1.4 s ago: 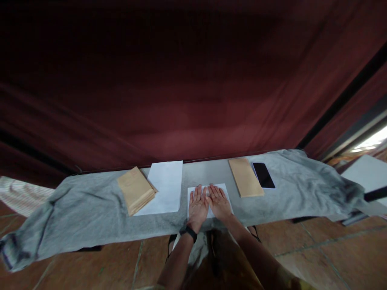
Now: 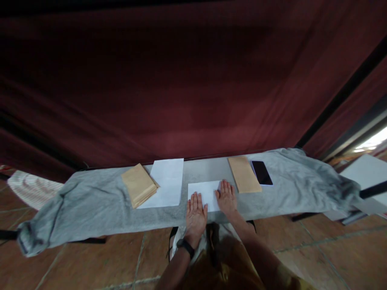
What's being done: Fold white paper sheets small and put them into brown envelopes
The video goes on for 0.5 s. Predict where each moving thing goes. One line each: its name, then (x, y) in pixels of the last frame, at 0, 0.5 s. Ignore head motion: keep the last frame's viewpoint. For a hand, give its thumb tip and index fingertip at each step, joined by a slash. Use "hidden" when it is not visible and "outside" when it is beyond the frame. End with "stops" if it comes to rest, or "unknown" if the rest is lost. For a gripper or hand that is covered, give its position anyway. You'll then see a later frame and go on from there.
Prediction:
right hand: (217, 191)/(221, 181) (212, 203)/(214, 191)

